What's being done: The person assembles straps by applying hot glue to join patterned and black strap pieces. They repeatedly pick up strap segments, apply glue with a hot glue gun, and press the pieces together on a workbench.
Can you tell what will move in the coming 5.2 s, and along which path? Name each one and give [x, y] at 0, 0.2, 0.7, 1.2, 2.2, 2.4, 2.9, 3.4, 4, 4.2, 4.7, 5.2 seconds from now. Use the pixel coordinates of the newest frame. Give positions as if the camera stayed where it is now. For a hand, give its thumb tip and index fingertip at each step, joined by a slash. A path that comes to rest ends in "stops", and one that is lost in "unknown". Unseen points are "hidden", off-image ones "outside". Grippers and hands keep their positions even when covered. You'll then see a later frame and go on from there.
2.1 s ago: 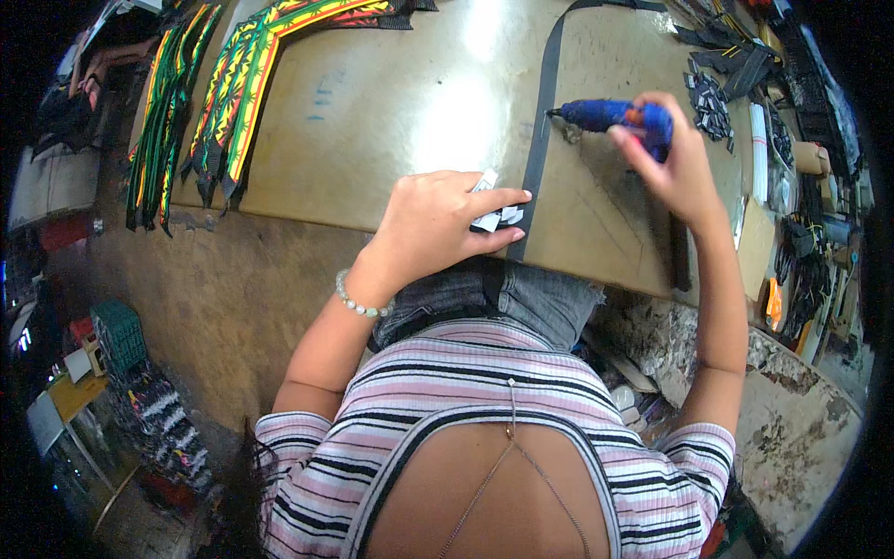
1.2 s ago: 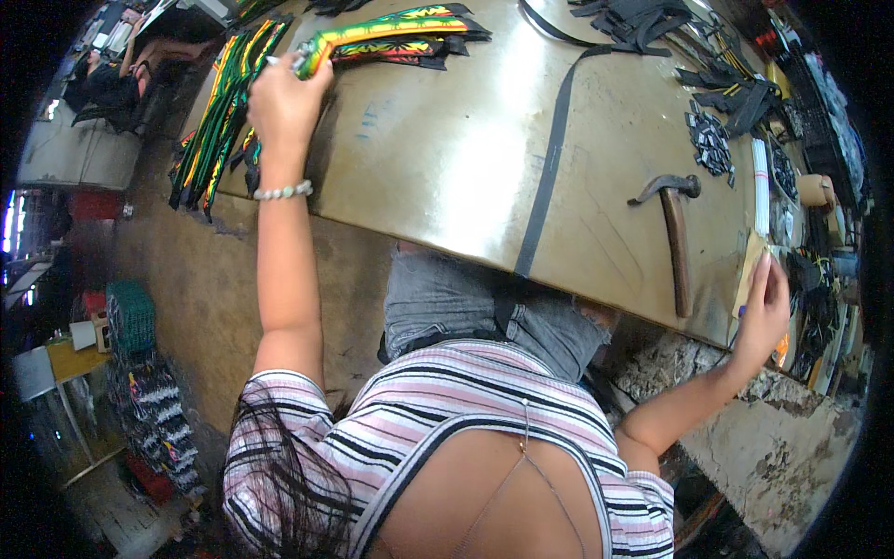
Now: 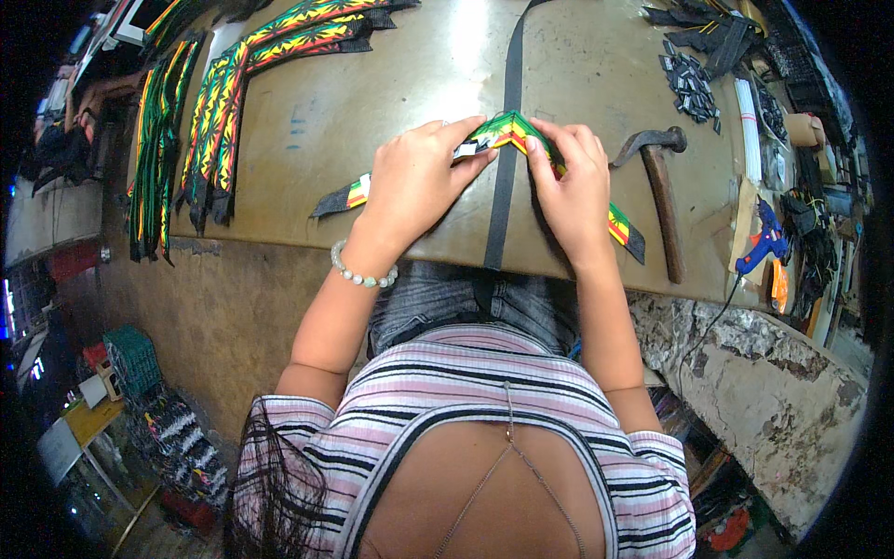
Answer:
blue hot glue gun: [767, 238] [767, 238] [768, 228] [702, 127] [592, 130] [591, 147] [777, 219] [764, 247] stops
bunch of white labels: [471, 148] [469, 151] [481, 148] [475, 144] [479, 144] [480, 142] [472, 152] [465, 183] [491, 205] [455, 220] [468, 151] [471, 148]
green, yellow and red V-shaped strap: [508, 127] [502, 128] [510, 125] [510, 124] [511, 122] [511, 123] [508, 130] [505, 159] [511, 163] [511, 163] [512, 157] [513, 155]
small black logo tag: hidden hidden hidden hidden hidden hidden hidden hidden [542, 203] [491, 224] [495, 154] [498, 154]
left hand: [490, 158]/[478, 124] [489, 158]/[484, 123] [480, 159]/[492, 129] [491, 151]/[493, 116] [488, 152]/[491, 118] [490, 152]/[492, 115] [482, 162]/[485, 126] [473, 188]/[483, 150] [524, 227]/[516, 194] [499, 246]/[487, 225] [492, 158]/[465, 156] [499, 166]/[465, 142]
right hand: [532, 147]/[533, 124] [531, 150]/[522, 122] [750, 188]/[765, 207] [703, 153]/[708, 132] [579, 146]/[601, 121] [577, 160]/[605, 133] [769, 207]/[776, 218] [704, 118]/[713, 128] [563, 209]/[544, 178] [519, 242]/[503, 224] [549, 181]/[550, 169] [538, 193]/[540, 183]

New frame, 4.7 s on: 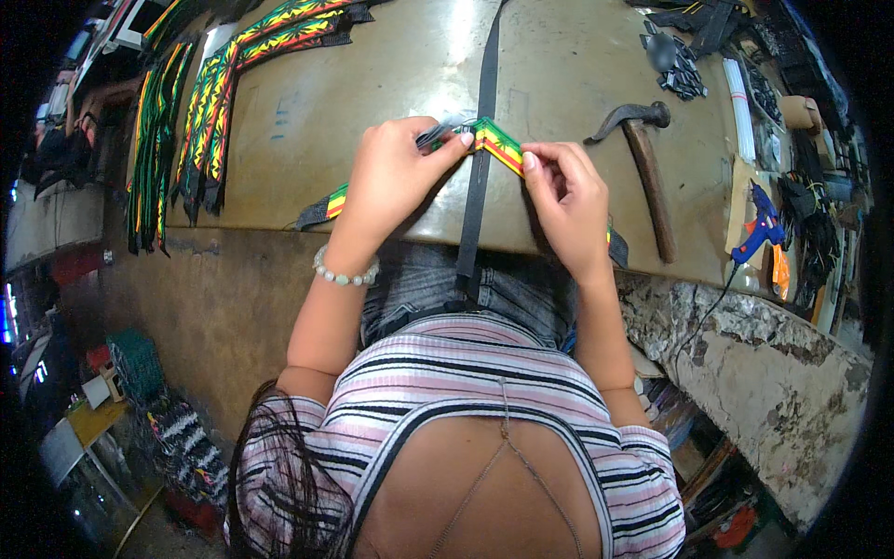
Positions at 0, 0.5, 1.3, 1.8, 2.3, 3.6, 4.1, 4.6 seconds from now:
bunch of white labels: [444, 133] [449, 130] [460, 137] [462, 141] [463, 137] [464, 138] [435, 151] [448, 153]
black webbing strap: [486, 105] [486, 105] [481, 167] [493, 121] [495, 122] [492, 99] [489, 107] [489, 107]
wooden-handled hammer: [647, 170] [647, 170] [647, 170] [647, 170] [647, 170] [647, 170] [647, 157] [563, 150]
left hand: [467, 137]/[443, 138] [477, 146]/[444, 126] [472, 144]/[469, 123] [470, 153]/[470, 128] [473, 148]/[469, 124] [472, 147]/[468, 130] [446, 154]/[443, 135] [454, 158]/[452, 135]
right hand: [527, 159]/[529, 148] [517, 171]/[519, 162] [505, 196]/[486, 171] [500, 115]/[497, 111] [493, 115]/[499, 108] [515, 183]/[489, 145] [650, 164]/[679, 152] [554, 185]/[570, 169]

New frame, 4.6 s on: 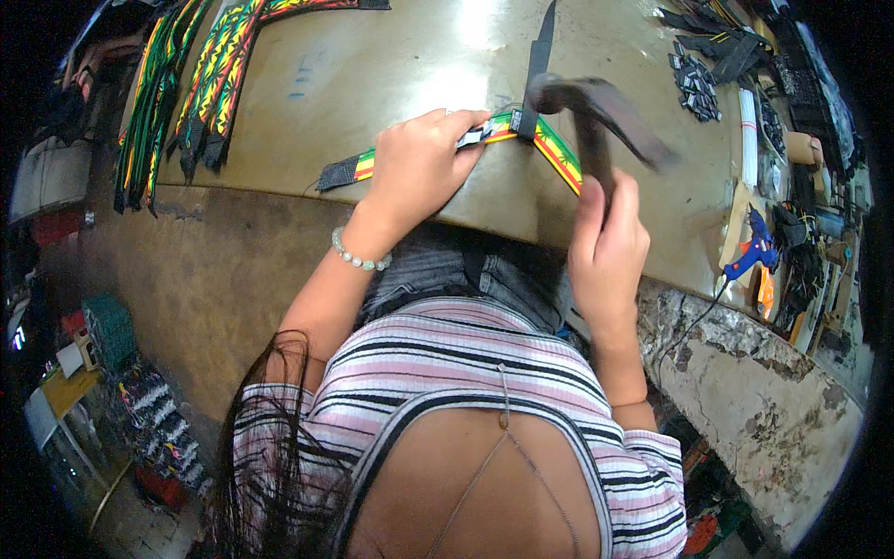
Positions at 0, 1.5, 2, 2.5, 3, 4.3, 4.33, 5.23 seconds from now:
blue hot glue gun: [756, 247] [756, 247] [756, 247] [756, 247] [758, 249] [603, 187] [600, 195] [756, 258]
bunch of white labels: [475, 136] [510, 134] [501, 119] [515, 126] [515, 144] [481, 146] [482, 144] [531, 180]
black webbing strap: [535, 77] [565, 92] [518, 167] [523, 184] [517, 182] [513, 190] [513, 191] [563, 100]
green, yellow and red V-shaped strap: [528, 126] [539, 146] [527, 129] [535, 132] [542, 136] [531, 127] [532, 128] [543, 128]
wooden-handled hammer: [596, 151] [684, 173] stops
left hand: [480, 141]/[481, 118] [524, 142]/[496, 139] [511, 124]/[501, 109] [510, 131]/[527, 114] [511, 146]/[538, 124] [486, 155]/[491, 126] [486, 154]/[491, 124] [540, 150]/[546, 200]
right hand: [584, 183]/[598, 170] [577, 113]/[568, 65] [541, 154]/[535, 126] [548, 188]/[529, 168] [741, 243]/[757, 273] [588, 206]/[617, 173] [594, 211]/[621, 178] [576, 172]/[554, 162]

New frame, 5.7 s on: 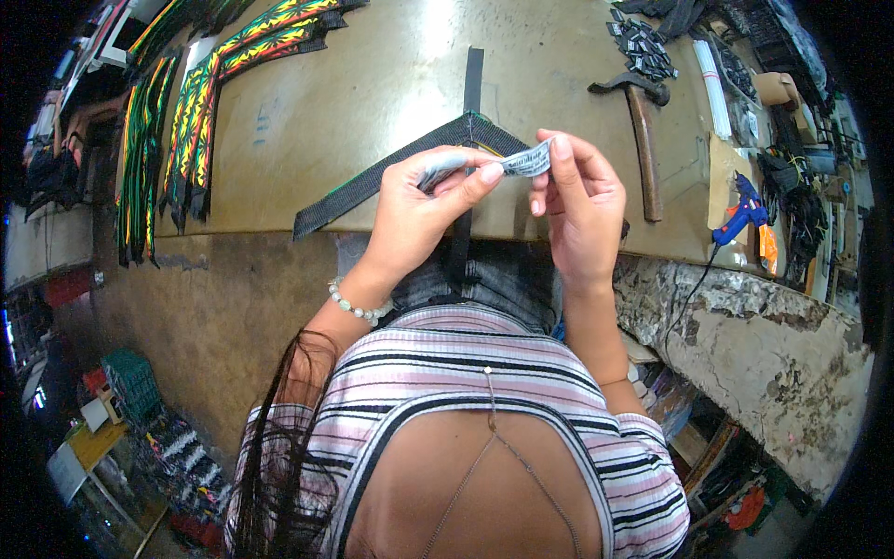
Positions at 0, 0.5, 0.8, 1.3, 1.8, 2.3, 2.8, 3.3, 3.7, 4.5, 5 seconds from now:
bunch of white labels: [444, 170] [445, 171] [441, 195] [438, 169] [430, 169] [432, 165] [438, 121] [419, 154] [436, 130] [453, 127] [455, 156]
black webbing strap: [472, 95] [472, 95] [472, 95] [472, 95] [472, 95] [472, 95] [472, 95] [472, 95] [473, 177] [489, 121] [461, 73]
green, yellow and red V-shaped strap: [472, 127] [472, 127] [472, 127] [472, 127] [472, 127] [472, 127] [472, 119] [466, 125] [471, 123] [481, 134] [468, 145]
white printed label: [527, 162] [519, 181] [505, 170] [496, 178] [496, 177] [483, 172] [476, 132] [474, 132] [476, 130] [479, 153] [479, 153]
left hand: [495, 183]/[495, 161] [501, 185]/[500, 163] [478, 182]/[485, 158] [486, 184]/[484, 176] [482, 182]/[476, 178] [471, 169]/[461, 169] [462, 128]/[436, 122] [445, 160]/[432, 142] [459, 143]/[450, 128] [475, 137]/[441, 128] [460, 162]/[463, 133]
right hand: [559, 144]/[534, 134] [535, 161]/[500, 167] [529, 170]/[506, 179] [506, 179]/[498, 174] [499, 187]/[491, 172] [493, 171]/[488, 172] [479, 134]/[502, 144] [479, 135]/[501, 144] [479, 136]/[500, 145] [483, 94]/[477, 86] [600, 85]/[626, 64]

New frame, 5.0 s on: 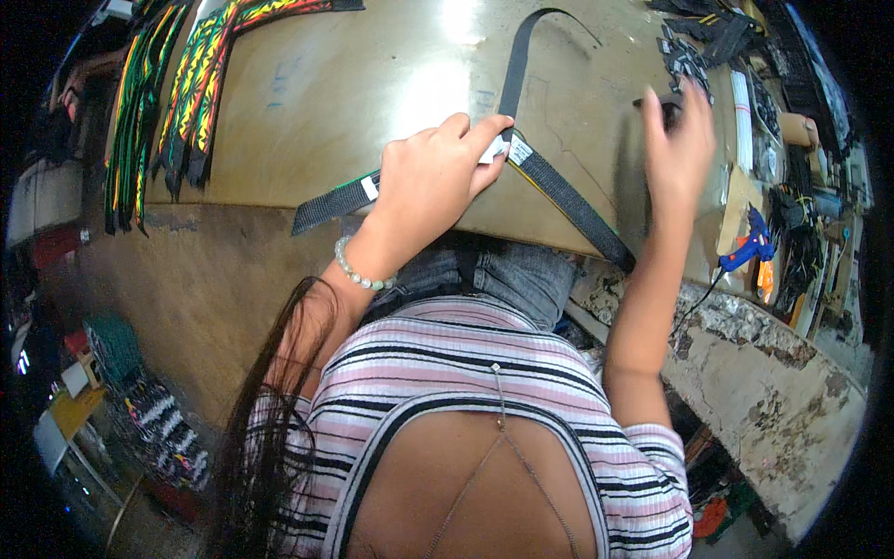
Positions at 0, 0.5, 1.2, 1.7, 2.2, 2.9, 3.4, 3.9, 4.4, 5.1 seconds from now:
bunch of white labels: [493, 148] [445, 106] [489, 140] [474, 143] [495, 161] [494, 161] [492, 160] [493, 155] [491, 141] [463, 194]
black webbing strap: [517, 63] [515, 72] [514, 81] [515, 74] [524, 87] [523, 87] [524, 88] [525, 87] [525, 86] outside
green, yellow and red V-shaped strap: [511, 140] [500, 143] [513, 146] [510, 146] [517, 149] [516, 149] [515, 148] [516, 148] [511, 153] outside
wooden-handled hammer: [659, 119] [554, 159] [646, 160] [649, 174] stops
left hand: [498, 155]/[505, 125] [456, 107]/[461, 93] [504, 147]/[478, 132] [487, 147]/[480, 127] [486, 169]/[507, 132] [500, 164]/[514, 130] [499, 162]/[513, 129] [496, 164]/[507, 134] [505, 154]/[483, 128] [491, 186]/[504, 168]
right hand: [646, 101]/[674, 85] [566, 198]/[579, 199] [634, 179]/[651, 163] [523, 158]/[535, 149] [520, 162]/[542, 189] [515, 161]/[525, 180] [515, 162]/[526, 182] [522, 158]/[532, 177] [547, 194]/[557, 180] [709, 5]/outside

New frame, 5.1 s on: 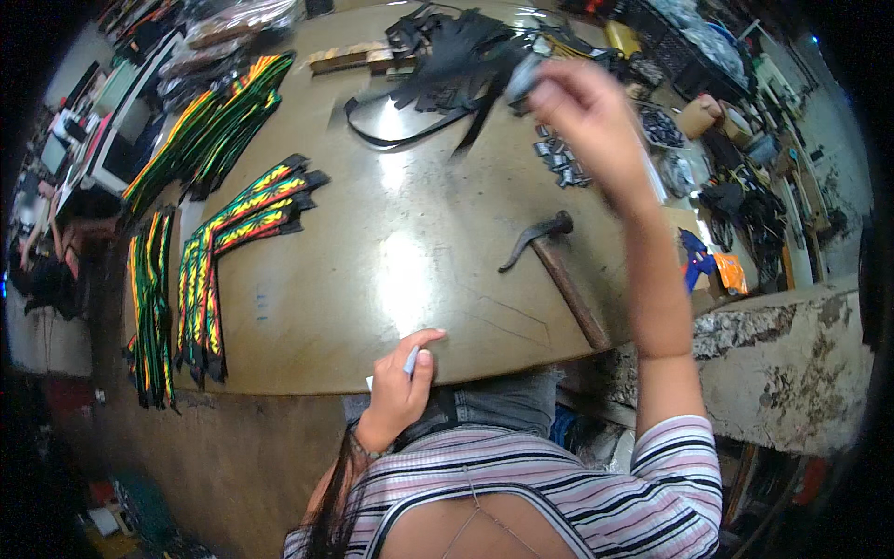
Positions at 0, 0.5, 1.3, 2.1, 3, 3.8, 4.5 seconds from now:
blue hot glue gun: [697, 260] [697, 260] [697, 260] [697, 260] [645, 202] [482, 224] [699, 249]
bunch of white labels: [411, 361] [432, 359] [411, 352] [430, 362] [424, 387] [425, 392] [201, 270]
black webbing strap: [402, 143] [398, 141] [420, 283] [418, 262] [420, 274] [424, 257] [422, 252]
left hand: [429, 348]/[436, 331] [444, 345]/[446, 329] [430, 345]/[424, 345] [434, 361]/[432, 353] [435, 386]/[434, 365] [437, 387]/[433, 367] [220, 262]/[205, 257]
right hand: [539, 102]/[535, 80] [463, 123]/[457, 115] [424, 193]/[423, 187] [405, 120]/[407, 111] [636, 218]/[645, 203] [474, 246]/[489, 215] [693, 256]/[704, 269]

